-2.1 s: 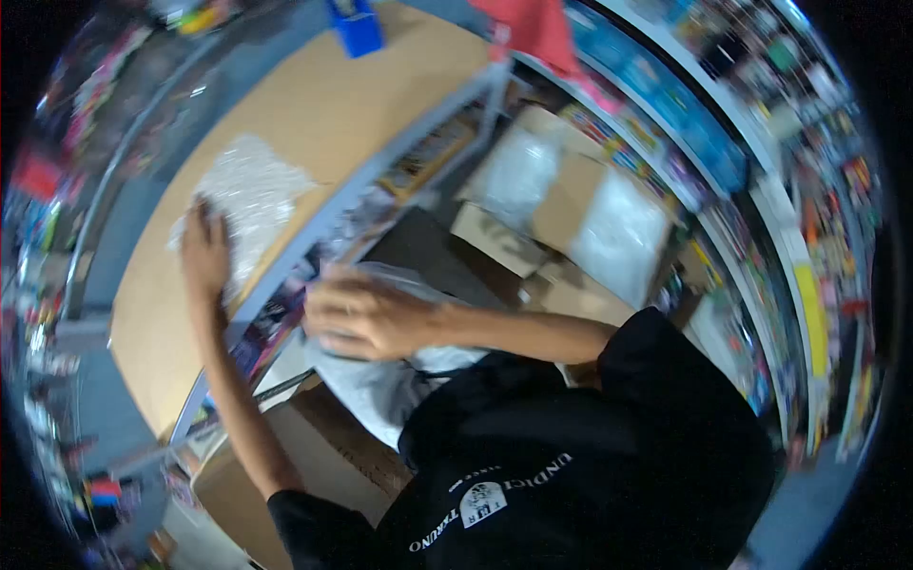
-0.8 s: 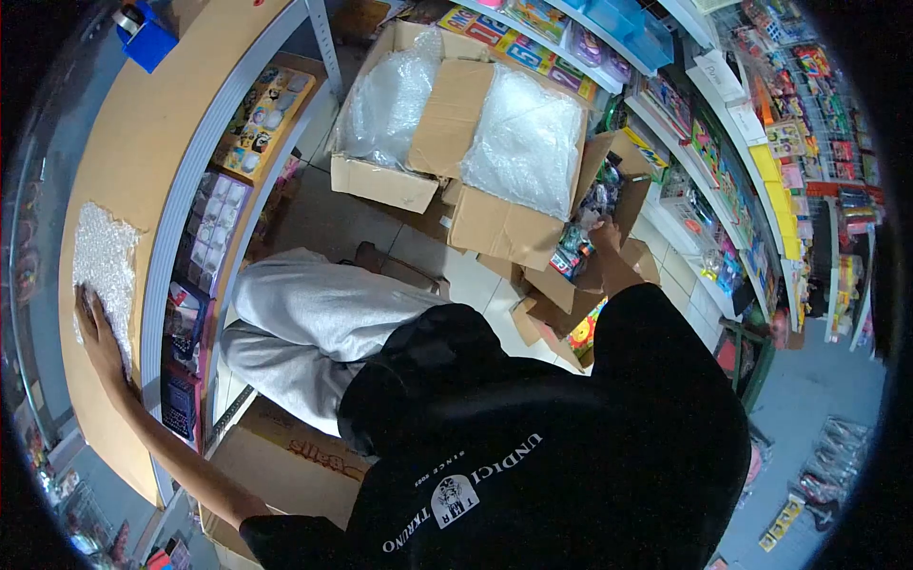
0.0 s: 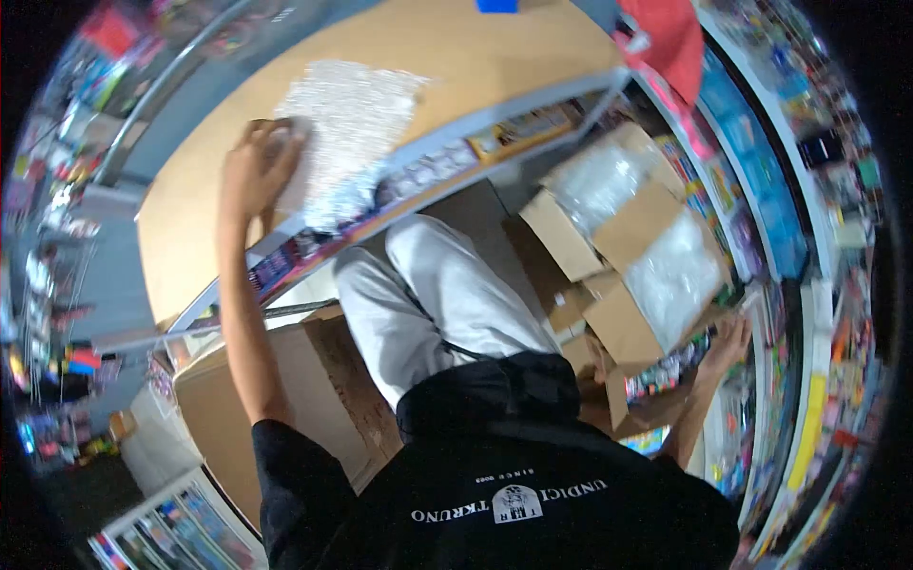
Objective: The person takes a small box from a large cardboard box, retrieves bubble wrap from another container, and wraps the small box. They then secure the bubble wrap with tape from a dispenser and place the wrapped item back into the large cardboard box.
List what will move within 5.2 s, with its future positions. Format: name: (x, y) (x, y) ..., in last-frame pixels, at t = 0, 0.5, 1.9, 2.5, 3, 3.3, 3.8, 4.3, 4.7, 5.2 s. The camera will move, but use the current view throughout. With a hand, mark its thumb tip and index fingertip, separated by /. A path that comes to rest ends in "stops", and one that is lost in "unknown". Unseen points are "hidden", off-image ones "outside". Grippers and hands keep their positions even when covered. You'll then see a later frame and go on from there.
bubble wrap sheet: (342, 135) (337, 141) (330, 139) (348, 133) (332, 149) stops
small pink and white box: hidden (337, 108) (320, 123) (313, 123) (319, 127) (313, 128) (313, 127) (313, 122) (316, 119) (320, 116)
left hand: (299, 141)/(286, 123) (293, 155)/(287, 132) (306, 159)/(294, 124) (301, 158)/(299, 125) (303, 157)/(299, 132) (299, 159)/(292, 144) (302, 154)/(298, 138) (298, 153)/(293, 124) (306, 160)/(305, 129) (322, 141)/(307, 131)
right hand: (738, 315)/(742, 304) (359, 131)/(340, 84) (328, 102)/(327, 73) (314, 82)/(328, 69) (323, 114)/(331, 100) (340, 136)/(345, 121) (349, 127)/(326, 114) (355, 127)/(340, 119) (348, 129)/(341, 118) (363, 179)/(346, 156)

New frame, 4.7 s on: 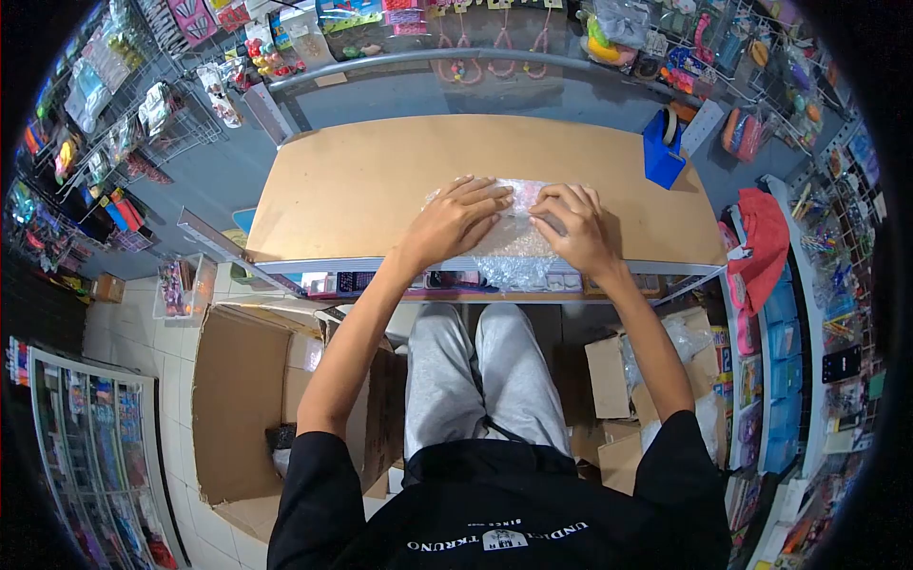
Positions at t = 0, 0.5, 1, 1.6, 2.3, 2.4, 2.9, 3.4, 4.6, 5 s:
bubble wrap sheet: (518, 231) (517, 228) (519, 206) (517, 193) (523, 199) (525, 198) (519, 221) (515, 231) (510, 221) (509, 213)
small pink and white box: (521, 199) (523, 198) (520, 200) (517, 197) (523, 201) (525, 200) (509, 207) (507, 217) (507, 213) (506, 207)
left hand: (495, 223)/(508, 200) (514, 218)/(507, 203) (512, 201)/(505, 204) (504, 197)/(493, 175) (494, 199)/(508, 178) (492, 197)/(509, 178) (494, 193)/(517, 185) (507, 207)/(519, 193) (503, 220)/(518, 193) (493, 242)/(526, 202)
right hand: (537, 223)/(539, 212) (534, 268)/(535, 244) (536, 225)/(537, 214) (521, 177)/(536, 181) (522, 175)/(532, 169) (523, 173)/(531, 166) (528, 196)/(534, 200) (543, 241)/(538, 220) (535, 258)/(528, 247) (542, 253)/(532, 244)

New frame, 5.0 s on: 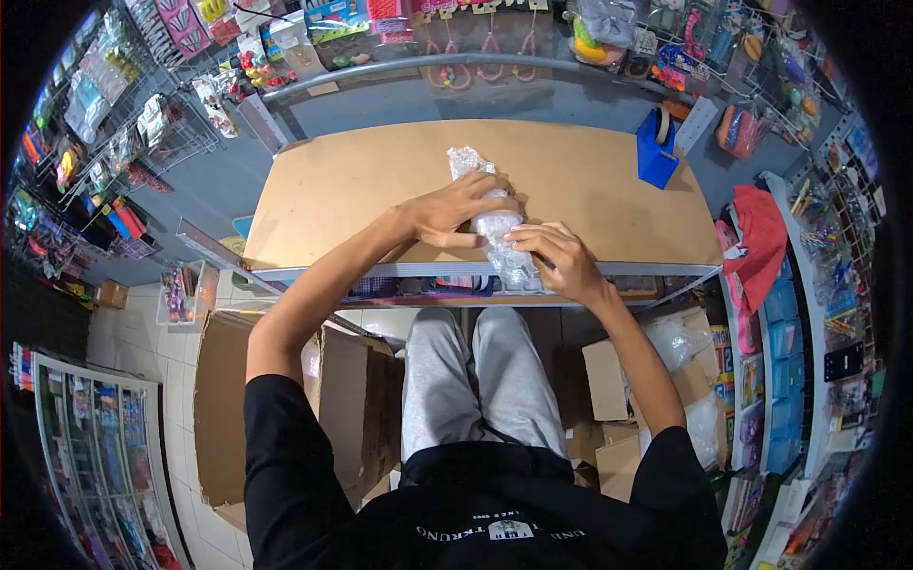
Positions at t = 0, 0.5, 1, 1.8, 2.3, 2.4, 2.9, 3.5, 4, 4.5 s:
bubble wrap sheet: (496, 218) (494, 216) (493, 215) (492, 203) (493, 205) (493, 204) (490, 202) (477, 187) (490, 197) (489, 210)
left hand: (481, 247)/(513, 206) (491, 246)/(513, 208) (489, 240)/(507, 205) (504, 235)/(505, 184) (495, 211)/(498, 180) (495, 210)/(499, 181) (495, 204)/(494, 176) (530, 226)/(507, 210) (469, 230)/(479, 201) (459, 222)/(488, 199)
right hand: (531, 257)/(520, 248) (527, 254)/(517, 240) (521, 245)/(512, 229) (495, 215)/(500, 207) (505, 205)/(504, 203) (502, 205)/(503, 201) (501, 201)/(505, 192) (507, 196)/(510, 197) (492, 203)/(496, 151) (491, 213)/(497, 196)

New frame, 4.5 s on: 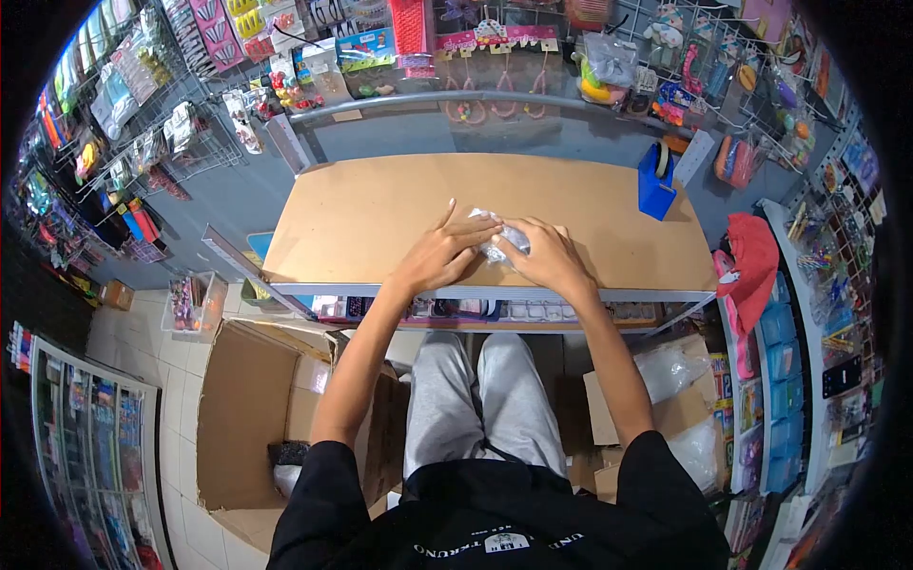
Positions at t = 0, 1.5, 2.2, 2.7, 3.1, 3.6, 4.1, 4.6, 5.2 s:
bubble wrap sheet: (499, 238) (499, 261) (497, 256) (496, 250) stops
left hand: (472, 248)/(499, 228) (482, 274)/(492, 246) (491, 277)/(492, 245) (479, 269)/(493, 245) (479, 268)/(495, 242) (480, 265)/(484, 237) (496, 258)/(478, 234) (496, 257)/(489, 223) (497, 260)/(495, 230)
right hand: (501, 241)/(507, 226) (532, 290)/(520, 271) (525, 282)/(516, 267) (521, 267)/(514, 256) (505, 250)/(502, 241) (498, 240)/(497, 232) (495, 241)/(498, 234) (497, 237)/(497, 223) (504, 235)/(503, 232)

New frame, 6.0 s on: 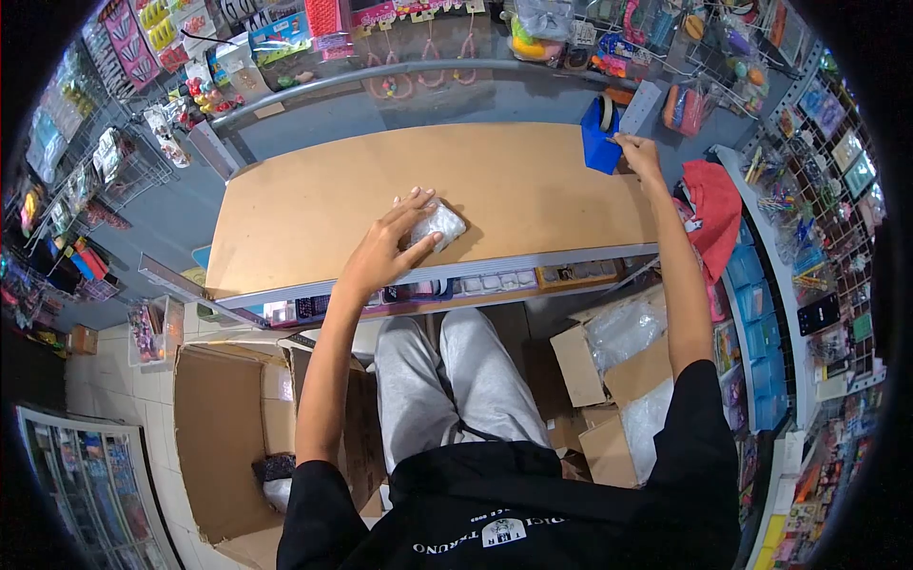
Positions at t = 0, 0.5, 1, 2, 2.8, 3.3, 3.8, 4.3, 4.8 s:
strip of clear tape: hidden hidden hidden (614, 142) (599, 155) (591, 160) (474, 182) (428, 196) (424, 204)
left hand: (436, 238)/(432, 205) (437, 238)/(433, 206) (437, 239)/(433, 207) (437, 239)/(435, 205) (434, 233)/(430, 211) (432, 231)/(427, 210) (429, 225)/(418, 196) (430, 225)/(411, 207) (427, 228)/(414, 197)
right hand: (614, 134)/(615, 142) (614, 129)/(615, 136) (616, 133)/(619, 133) (616, 146)/(616, 147) (599, 165)/(598, 158) (596, 164)/(587, 161) (479, 185)/(471, 182) (438, 203)/(431, 201) (429, 209)/(425, 203)

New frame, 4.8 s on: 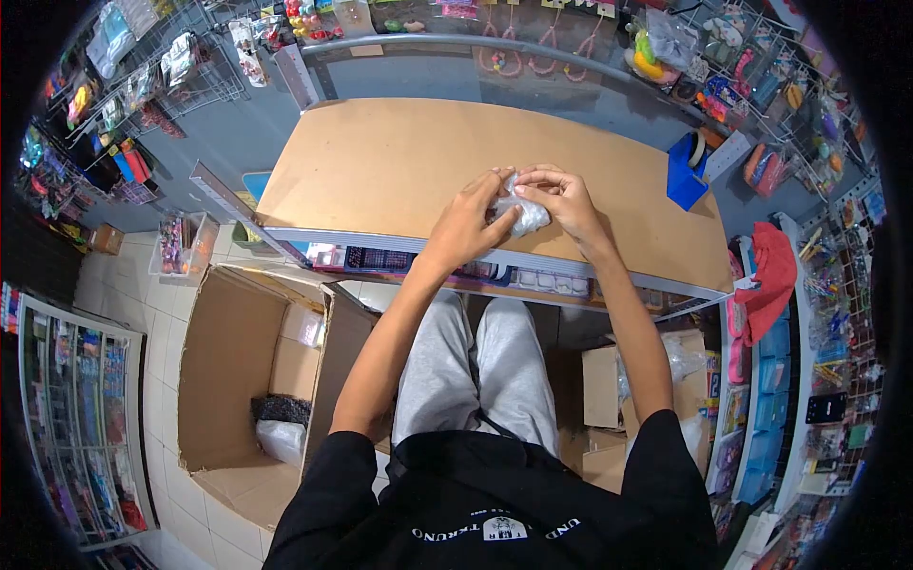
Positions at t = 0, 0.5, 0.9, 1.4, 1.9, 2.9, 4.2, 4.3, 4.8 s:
bubble wrap sheet: (521, 208) (520, 208) (523, 209) (526, 230) (389, 234) (284, 327) (297, 319) (296, 318) (317, 314)
small pink and white box: (521, 209) (520, 209) (523, 209) (526, 230) (389, 237) (284, 327) (297, 319) (296, 318) (317, 314)
left hand: (516, 212)/(509, 177) (517, 211)/(511, 176) (524, 224)/(514, 181) (527, 265)/(522, 214) (370, 229)/(383, 242) (275, 322)/(276, 322) (295, 330)/(286, 319) (291, 328)/(287, 316) (244, 257)/(246, 253)
right hand: (520, 193)/(516, 186) (516, 188)/(528, 162) (545, 180)/(542, 169) (554, 181)/(546, 178) (550, 189)/(546, 178) (557, 187)/(555, 178) (551, 189)/(547, 184) (550, 189)/(546, 183) (545, 192)/(540, 187)

